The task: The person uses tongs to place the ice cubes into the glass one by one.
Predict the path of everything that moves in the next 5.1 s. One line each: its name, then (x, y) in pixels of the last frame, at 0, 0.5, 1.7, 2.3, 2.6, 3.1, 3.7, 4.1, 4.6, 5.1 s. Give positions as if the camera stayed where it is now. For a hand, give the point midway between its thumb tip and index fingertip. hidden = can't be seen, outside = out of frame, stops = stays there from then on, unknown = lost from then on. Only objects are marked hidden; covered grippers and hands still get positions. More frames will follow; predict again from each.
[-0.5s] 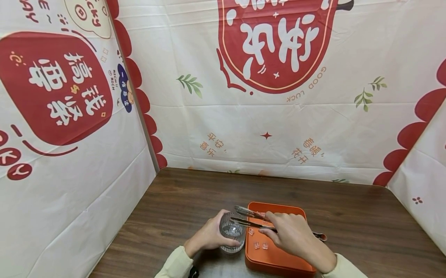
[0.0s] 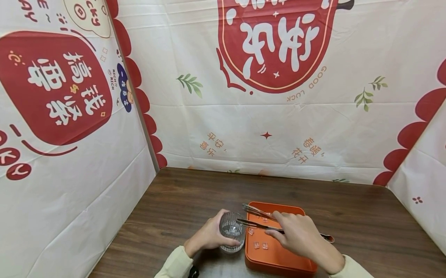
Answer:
metal tongs: (274, 223) (287, 225) (294, 239) (294, 242) (293, 242) (292, 240) (288, 238) (288, 234) (291, 229) (293, 226)
clear ice cube: (266, 246) (266, 246) (266, 246) (266, 246) (266, 246) (266, 240) (263, 236) (263, 231) (264, 223) (264, 219)
right hand: (275, 226) (287, 228) (299, 245) (299, 249) (299, 248) (298, 246) (295, 244) (296, 241) (298, 235) (300, 232)

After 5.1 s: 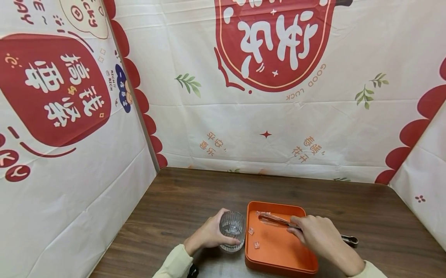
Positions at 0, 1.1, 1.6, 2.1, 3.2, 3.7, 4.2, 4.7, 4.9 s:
metal tongs: (293, 225) (290, 221) (286, 218) (280, 216) (266, 216) (265, 217) (264, 218) (267, 219) (270, 219)
clear ice cube: (263, 219) (258, 213) (255, 211) (248, 209) (236, 211) (235, 211) (233, 214) (233, 229) hidden
right hand: (299, 231) (296, 227) (292, 225) (286, 223) (273, 223) stops

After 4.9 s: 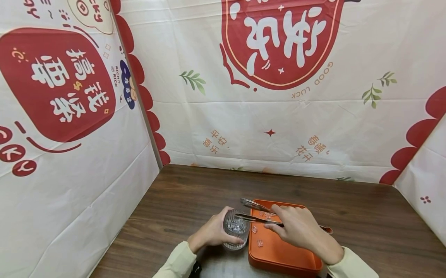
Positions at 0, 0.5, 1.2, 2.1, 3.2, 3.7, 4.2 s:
metal tongs: (274, 218) (283, 219) (295, 221) (293, 236) (292, 241) (291, 239) (290, 238)
right hand: (275, 221) (283, 223) (295, 223) (296, 243) stops

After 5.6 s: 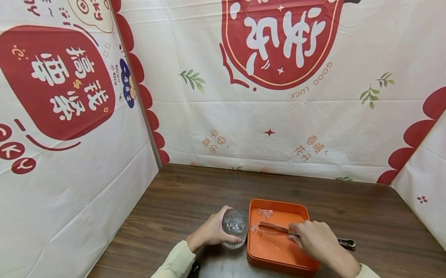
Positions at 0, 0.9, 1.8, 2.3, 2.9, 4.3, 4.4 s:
metal tongs: (291, 232) (295, 226) (296, 221) (293, 215) (281, 212) stops
clear ice cube: (262, 227) (264, 218) (262, 211) (257, 206) (245, 204) (237, 226) hidden
right hand: (298, 239) (301, 232) (302, 226) (301, 221) (287, 218) (282, 219) (282, 218)

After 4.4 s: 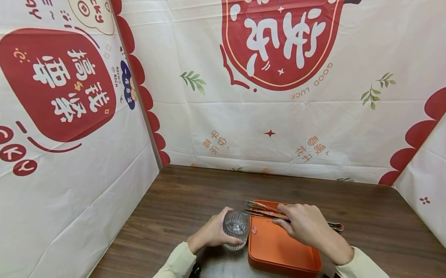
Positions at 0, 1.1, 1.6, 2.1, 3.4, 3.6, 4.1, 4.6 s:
metal tongs: (281, 215) (292, 220) (287, 224) (284, 227) (282, 224) (283, 222) (287, 216) (289, 210)
clear ice cube: (254, 230) (254, 230) (254, 230) (254, 230) (254, 223) (255, 220) (256, 213) (256, 205)
right hand: (283, 219) (292, 225) (289, 231) (287, 232) (287, 230) (288, 229) (292, 223) (294, 216)

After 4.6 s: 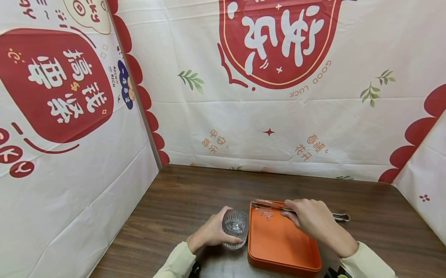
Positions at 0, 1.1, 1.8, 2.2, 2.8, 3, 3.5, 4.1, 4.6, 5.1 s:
metal tongs: (288, 209) (281, 203) (276, 204) (274, 206) (278, 208) (280, 208) (290, 210) (297, 213) stops
clear ice cube: (255, 205) (247, 199) (242, 201) (240, 204) (236, 226) hidden hidden hidden hidden hidden
right hand: (293, 215) (286, 210) (282, 211) (280, 213) (276, 212) (278, 210) (290, 213) (299, 219) stops

